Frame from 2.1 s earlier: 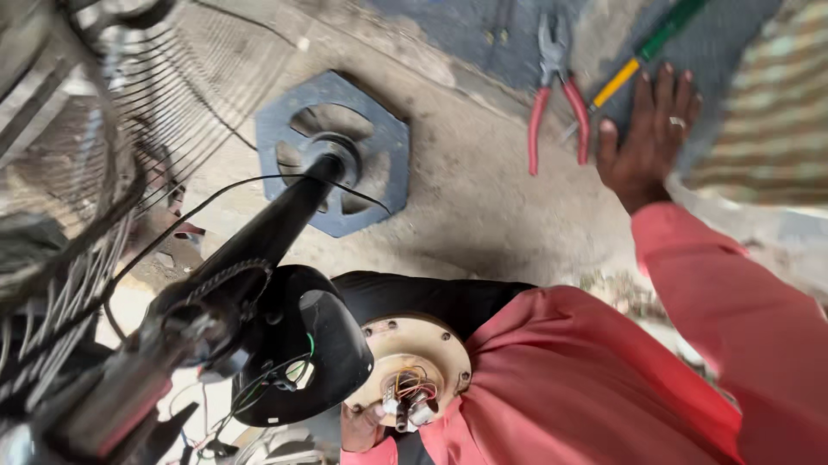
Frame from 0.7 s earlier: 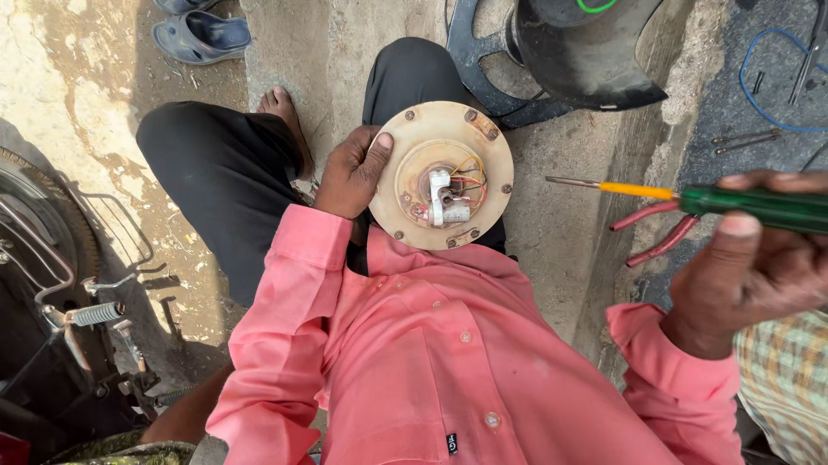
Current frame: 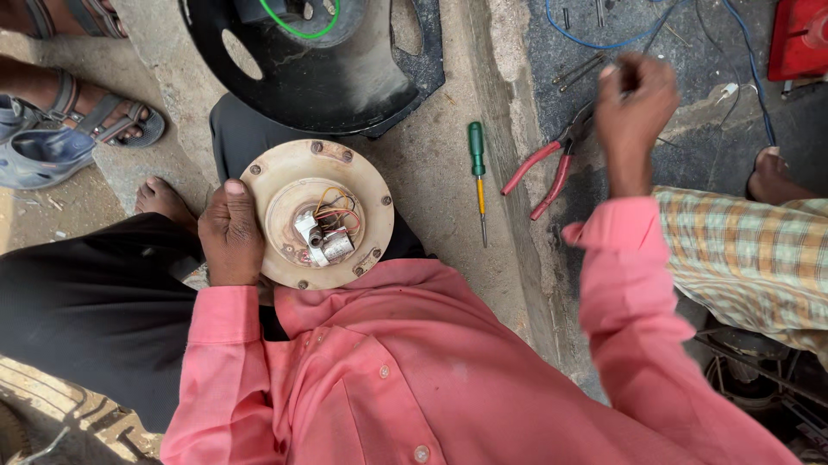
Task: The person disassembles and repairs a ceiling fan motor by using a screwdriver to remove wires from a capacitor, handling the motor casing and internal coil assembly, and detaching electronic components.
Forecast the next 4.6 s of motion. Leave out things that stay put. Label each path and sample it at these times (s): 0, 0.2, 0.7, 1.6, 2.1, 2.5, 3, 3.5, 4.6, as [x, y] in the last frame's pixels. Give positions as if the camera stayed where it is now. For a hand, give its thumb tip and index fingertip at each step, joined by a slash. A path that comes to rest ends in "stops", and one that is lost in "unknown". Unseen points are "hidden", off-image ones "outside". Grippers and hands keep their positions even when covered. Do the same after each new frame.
round cream fan motor: [317, 214] [315, 213] [257, 254] [286, 239] [335, 248] [335, 244] [325, 242] stops
small yellow tester screwdriver: hidden hidden [537, 40] [179, 208] [239, 298] [314, 292] [315, 283] [316, 289] [313, 278]
left hand: [235, 182]/[257, 192] [235, 184]/[256, 195] [161, 249]/[144, 234] [237, 215]/[211, 225] [269, 293]/[260, 305] [309, 323]/[307, 293] [316, 319]/[312, 295] [323, 311]/[311, 292] [312, 299]/[305, 291]
right hand: [612, 69]/[621, 54] outside [542, 53]/[545, 40] [312, 297]/[305, 211] [358, 226]/[344, 217] [361, 221]/[343, 216] [347, 226]/[335, 217] [344, 230]/[334, 220] [339, 230]/[342, 222]

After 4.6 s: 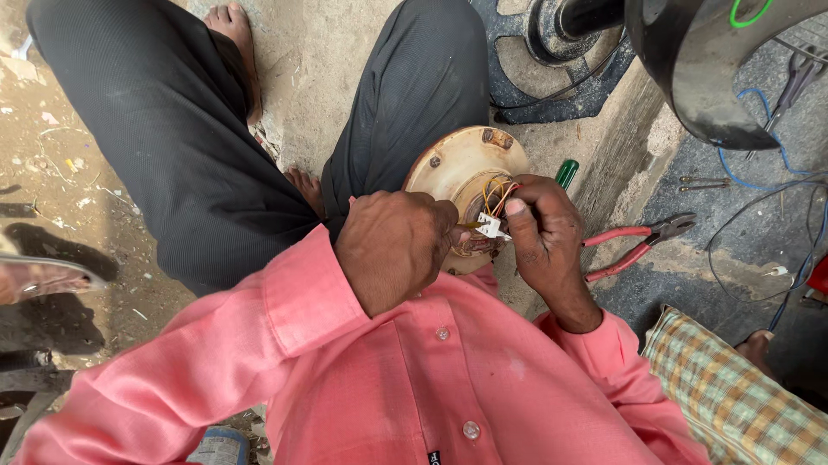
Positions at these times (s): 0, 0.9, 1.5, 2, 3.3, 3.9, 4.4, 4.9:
round cream fan motor: [467, 194] [469, 196] [466, 188] [479, 200] [471, 189] [474, 182] [480, 169] [472, 178]
small yellow tester screwdriver: [466, 225] [473, 232] [465, 228] [442, 237] [472, 224] [479, 221] [476, 222] [473, 223]
left hand: [452, 243]/[443, 230] [448, 253]/[449, 239] [449, 247]/[445, 237] [434, 256]/[443, 230] [439, 252]/[444, 237] [455, 245]/[452, 234] [433, 264]/[425, 241] [484, 248]/[460, 247]
right hand: [512, 201]/[512, 195] [500, 215]/[506, 217] [508, 205]/[507, 207] [500, 205]/[510, 210] [503, 194]/[510, 202] [506, 192]/[512, 203] stops

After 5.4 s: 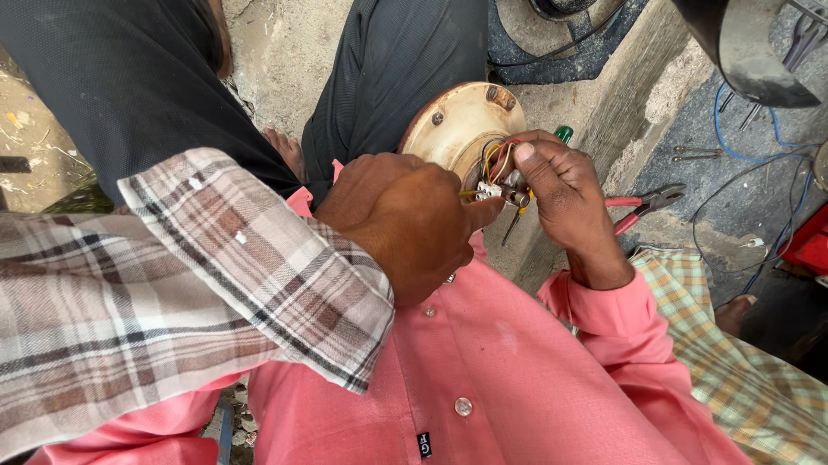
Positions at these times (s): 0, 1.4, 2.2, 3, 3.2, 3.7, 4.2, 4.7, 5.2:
small yellow tester screwdriver: [466, 194] [462, 191] [444, 186] [459, 181] [463, 182] [465, 181] [465, 183] [466, 185] [440, 151]
left hand: [460, 243]/[489, 204] [455, 209]/[435, 195] [437, 207]/[436, 182] [436, 202]/[447, 183] [430, 203]/[443, 192] [436, 192]/[440, 177] [439, 195]/[448, 184] [446, 192]/[447, 181] [454, 185]/[439, 173]

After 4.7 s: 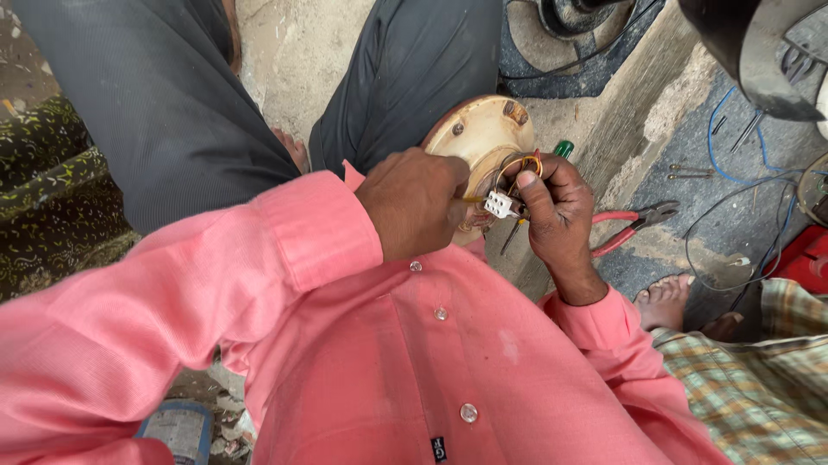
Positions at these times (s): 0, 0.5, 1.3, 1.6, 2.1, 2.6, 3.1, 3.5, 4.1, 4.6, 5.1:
round cream fan motor: [481, 165] [477, 158] [472, 167] [476, 161] [489, 144] [493, 142] [498, 156] [484, 152] [482, 150] stops
small yellow tester screwdriver: [472, 199] [448, 165] [412, 114] [410, 101] [421, 97] [425, 101] [387, 90] hidden hidden hidden hidden
left hand: [453, 205]/[454, 194] [461, 198]/[446, 186] [422, 138]/[393, 124] [422, 126]/[394, 117] [400, 122]/[397, 93] [392, 137]/[398, 110] [383, 77]/[352, 91] [412, 101]/[393, 83] [423, 98]/[387, 76] [418, 114]/[401, 102] [418, 100]/[394, 80]
right hand: [526, 174]/[517, 172] [518, 172]/[508, 170] [606, 141]/[592, 140] [555, 153]/[523, 141] [570, 114]/[557, 113] [567, 117]/[557, 116] [561, 134]/[562, 128] [558, 134]/[553, 127] stops

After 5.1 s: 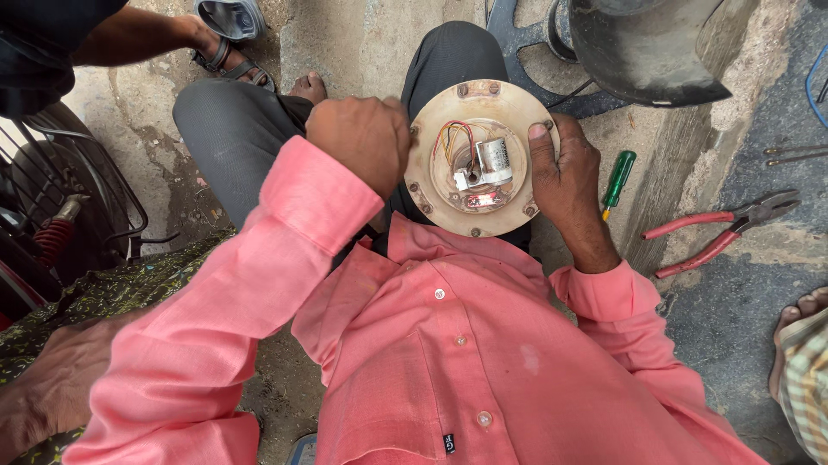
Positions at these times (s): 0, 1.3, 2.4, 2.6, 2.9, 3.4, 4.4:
round cream fan motor: [480, 158] [511, 155] [521, 181] [513, 176] [507, 167] [518, 170] [504, 187]
small yellow tester screwdriver: hidden [585, 262] hidden hidden [457, 234] [570, 129] hidden
left hand: [401, 137]/[383, 130] [564, 242]/[584, 228] [467, 132]/[466, 131] [453, 143]/[445, 128] [457, 240]/[466, 200] [537, 153]/[564, 115] [511, 157]/[503, 138]
right hand: [537, 127]/[541, 120] [634, 159]/[597, 133] [807, 154]/outside [601, 170]/[603, 144] [547, 165]/[562, 134] [524, 171]/[569, 136] [507, 185]/[554, 148]

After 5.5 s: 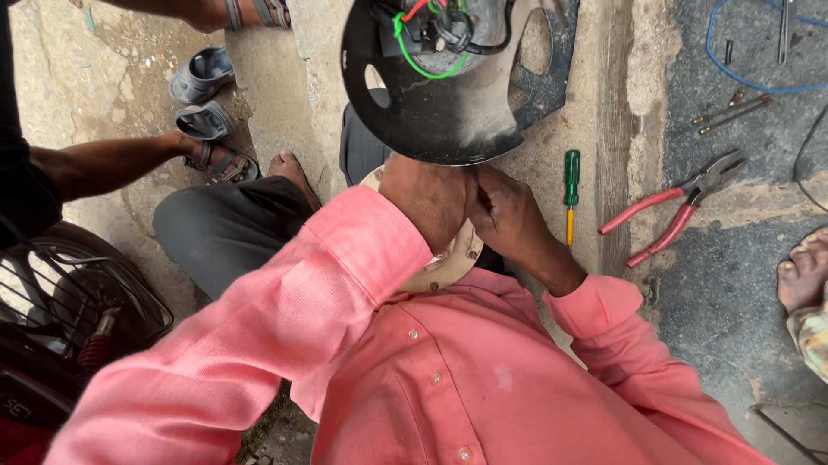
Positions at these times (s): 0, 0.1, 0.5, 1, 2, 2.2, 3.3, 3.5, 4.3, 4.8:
round cream fan motor: [437, 252] [436, 251] [411, 218] [412, 216] [415, 225] [417, 230] [393, 168] [390, 161] [392, 172] [395, 176]
small yellow tester screwdriver: hidden hidden [350, 193] [337, 194] [337, 195] [335, 199] [289, 203] [379, 262] [435, 228] hidden
left hand: [462, 186]/[448, 180] [459, 187]/[444, 182] [358, 205]/[344, 203] [345, 198]/[343, 208] [347, 197]/[350, 204] [345, 202]/[350, 210] [370, 251]/[370, 222] [375, 292]/[380, 258] [421, 266]/[418, 234] [438, 238]/[427, 237]
right hand: [467, 193]/[466, 171] [464, 186]/[464, 165] [452, 186]/[453, 173] [457, 190]/[445, 172] [466, 175]/[469, 161] [587, 122]/[590, 109] [448, 162]/[438, 150] [448, 173]/[438, 158] [442, 197]/[453, 143] [446, 197]/[462, 144]

